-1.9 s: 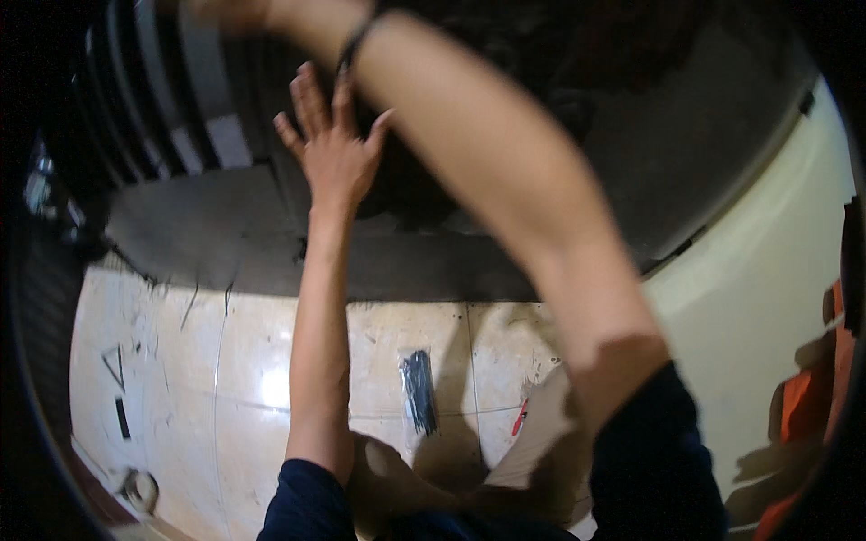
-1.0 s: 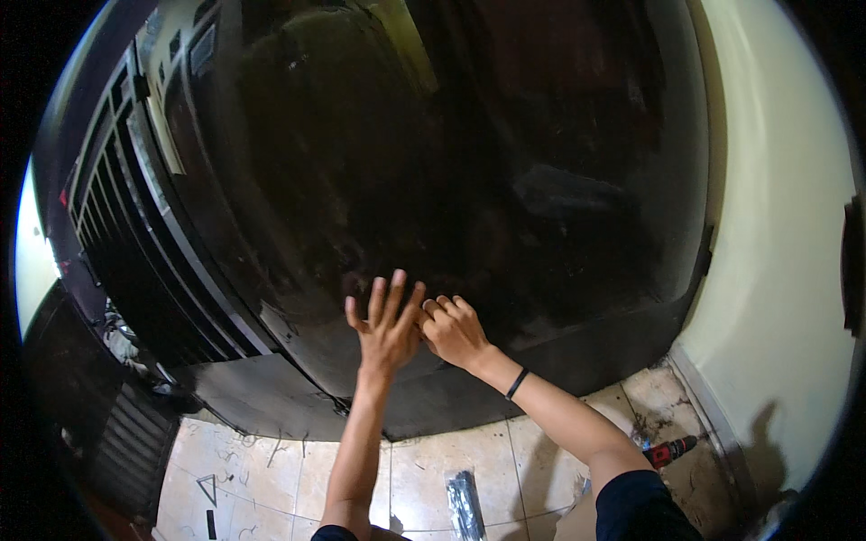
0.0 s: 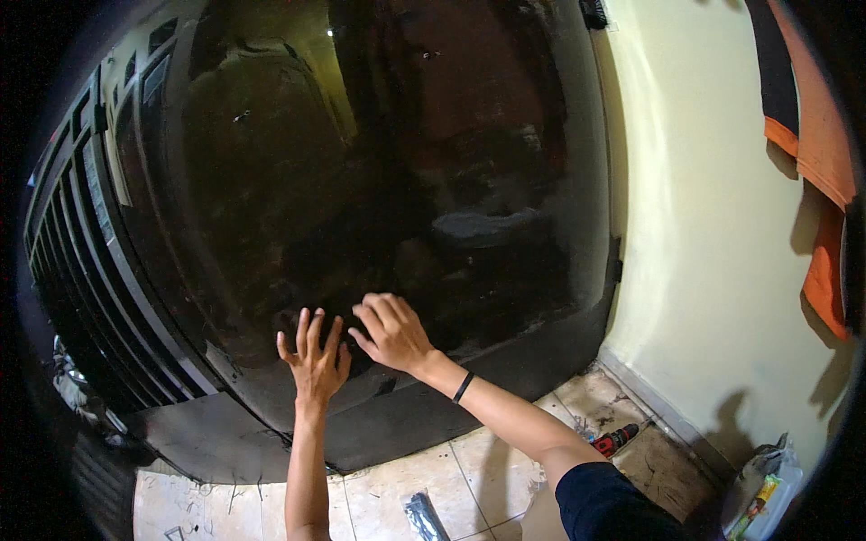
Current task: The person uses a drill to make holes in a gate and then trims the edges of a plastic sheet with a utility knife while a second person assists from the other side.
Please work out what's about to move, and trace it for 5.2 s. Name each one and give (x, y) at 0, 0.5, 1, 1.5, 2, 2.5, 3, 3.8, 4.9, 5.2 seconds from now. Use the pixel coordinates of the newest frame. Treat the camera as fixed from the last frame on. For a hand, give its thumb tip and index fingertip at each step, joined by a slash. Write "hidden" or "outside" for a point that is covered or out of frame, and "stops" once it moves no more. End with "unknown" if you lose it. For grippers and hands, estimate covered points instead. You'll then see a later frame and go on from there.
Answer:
left hand: (339, 343)/(338, 318) (349, 330)/(341, 296) (340, 322)/(315, 288) (331, 318)/(308, 294) (317, 324)/(295, 302) (315, 340)/(273, 322) (316, 381)/(283, 366) (314, 378)/(287, 365) (316, 379)/(268, 383) (313, 382)/(266, 385)
right hand: (357, 330)/(360, 305) (379, 301)/(384, 246) (391, 280)/(372, 237) (400, 264)/(382, 230) (380, 278)/(369, 237) (375, 280)/(361, 244) (306, 389)/(277, 364) unknown

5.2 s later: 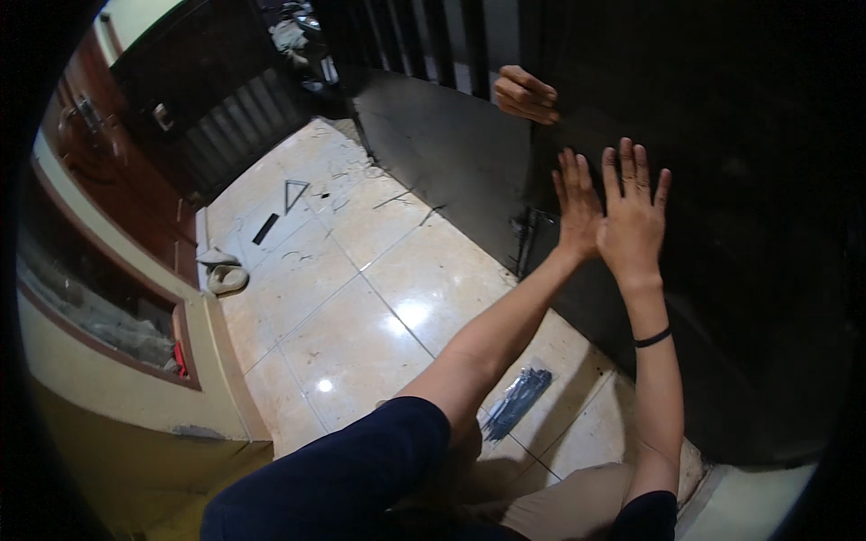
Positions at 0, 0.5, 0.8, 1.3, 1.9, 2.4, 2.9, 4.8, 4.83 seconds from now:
red utility knife: (566, 491) (566, 491) (566, 491) (566, 491) (566, 491) (566, 491) (584, 480) (529, 174) (530, 174)
left hand: (621, 206)/(578, 157) (610, 204)/(579, 157) (582, 192)/(539, 160) (586, 198)/(533, 158) (518, 160)/(514, 155) (554, 174)/(529, 174) (558, 192)/(526, 186) (545, 196)/(531, 197) (543, 198)/(530, 198)
right hand: (609, 212)/(609, 150) (609, 214)/(611, 154) (612, 217)/(613, 153) (700, 375)/(718, 330) outside (572, 489)/(581, 498) (580, 484)/(589, 491) (535, 188)/(559, 139) (539, 190)/(561, 135)

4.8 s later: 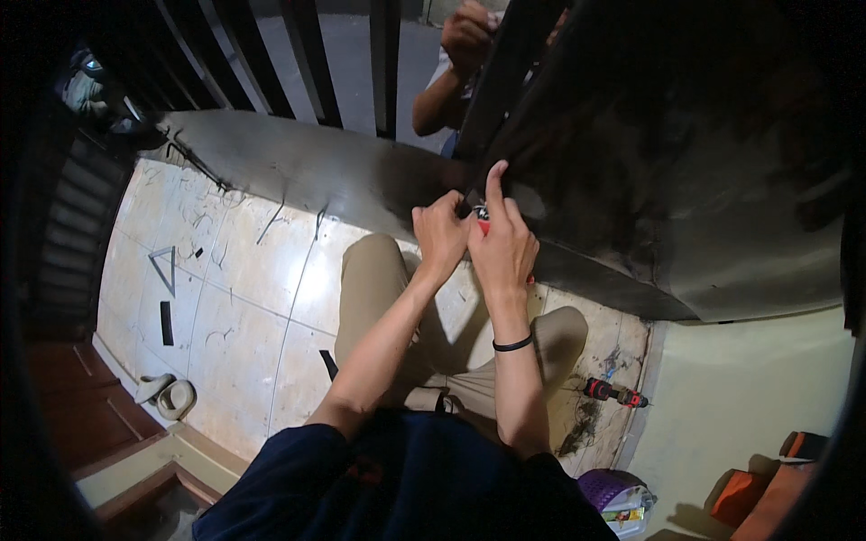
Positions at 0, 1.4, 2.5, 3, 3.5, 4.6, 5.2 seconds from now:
red utility knife: (484, 227) (643, 225) hidden hidden hidden (751, 264) (805, 269)
left hand: (473, 211)/(460, 214) (618, 47)/outside (590, 39)/outside (596, 63)/outside (576, 109)/(494, 50) (571, 101)/(522, 42) (547, 98)/(503, 39)
right hand: (481, 221)/(500, 166) (630, 218)/(645, 203) unknown

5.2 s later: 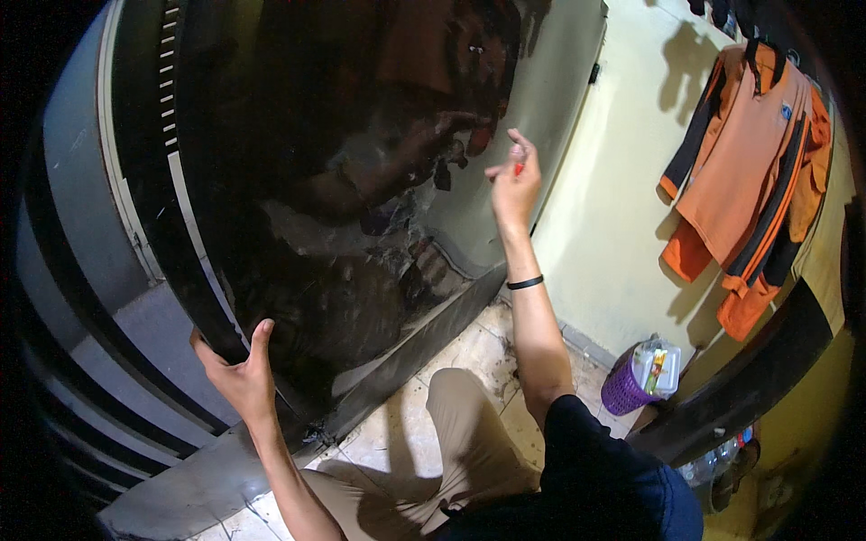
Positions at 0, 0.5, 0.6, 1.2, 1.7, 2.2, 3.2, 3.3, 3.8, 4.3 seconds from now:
red utility knife: (518, 168) (531, 170) (539, 183) (435, 334) (422, 335) (322, 402) (331, 285) (304, 244) (235, 248) (259, 291)
left hand: (263, 320)/(207, 306) (263, 323)/(208, 309) (263, 320)/(206, 306) (278, 319)/(214, 309) (280, 324)/(225, 308) (276, 325)/(215, 309) (300, 361)/(257, 355) (299, 362)/(259, 360) stops
right hand: (519, 143)/(519, 133) (531, 130)/(522, 133) (536, 143)/(527, 145) (431, 344)/(419, 303) (374, 335)/(383, 315) (317, 387)/(335, 349) (323, 299)/(328, 271) (296, 267)/(301, 233) (245, 277)/(236, 232) (270, 315)/(261, 284)

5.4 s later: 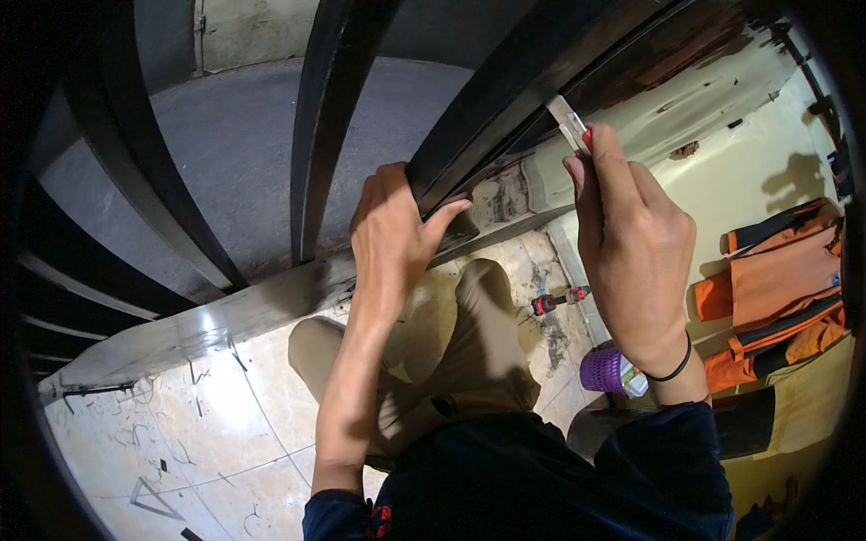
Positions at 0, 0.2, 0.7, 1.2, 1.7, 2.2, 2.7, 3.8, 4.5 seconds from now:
red utility knife: (585, 138) (581, 139) (578, 144) (513, 217) (512, 189) (491, 186) (497, 192) (553, 182) (547, 165)
left hand: (463, 206)/(407, 185) (462, 206)/(407, 183) (462, 206)/(406, 183) (447, 210)/(402, 174) (426, 220)/(381, 175) (515, 102)/outside (555, 112)/(523, 5) (574, 102)/outside (571, 99)/outside
right hand: (580, 169)/(593, 126) (578, 169)/(590, 126) (572, 174)/(586, 130) (513, 226)/(523, 209) (481, 163)/(500, 180) (463, 166)/(481, 187) (465, 167)/(480, 189) (544, 192)/(566, 201) (547, 178)/(568, 187)

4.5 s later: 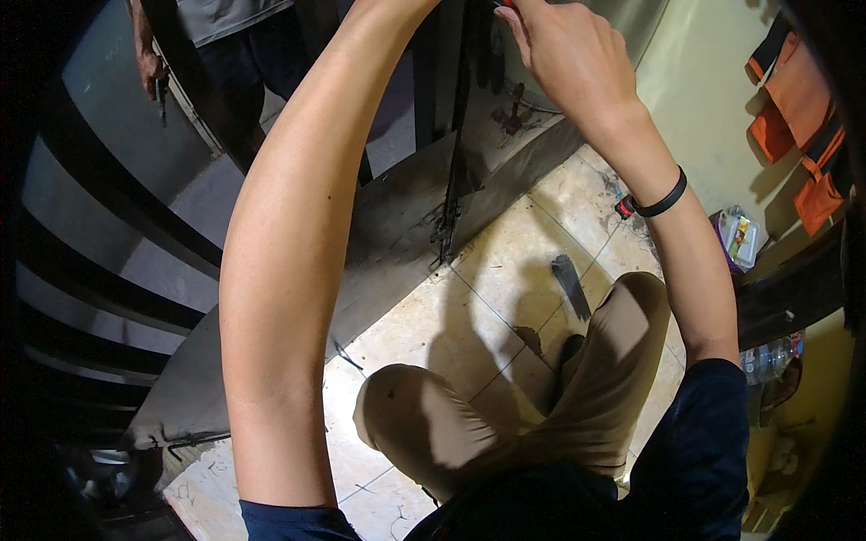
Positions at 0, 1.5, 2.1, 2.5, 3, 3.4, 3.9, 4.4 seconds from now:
red utility knife: (506, 4) (497, 16) (494, 19) (491, 26) (494, 32) (496, 31) (495, 30) (502, 27)
right hand: (512, 11)/(535, 13) (503, 22)/(525, 27) (500, 27)/(522, 32) (493, 35)/(512, 35) (493, 41)/(512, 43) (498, 42)/(515, 44) (497, 40)/(516, 42) (497, 34)/(524, 39)

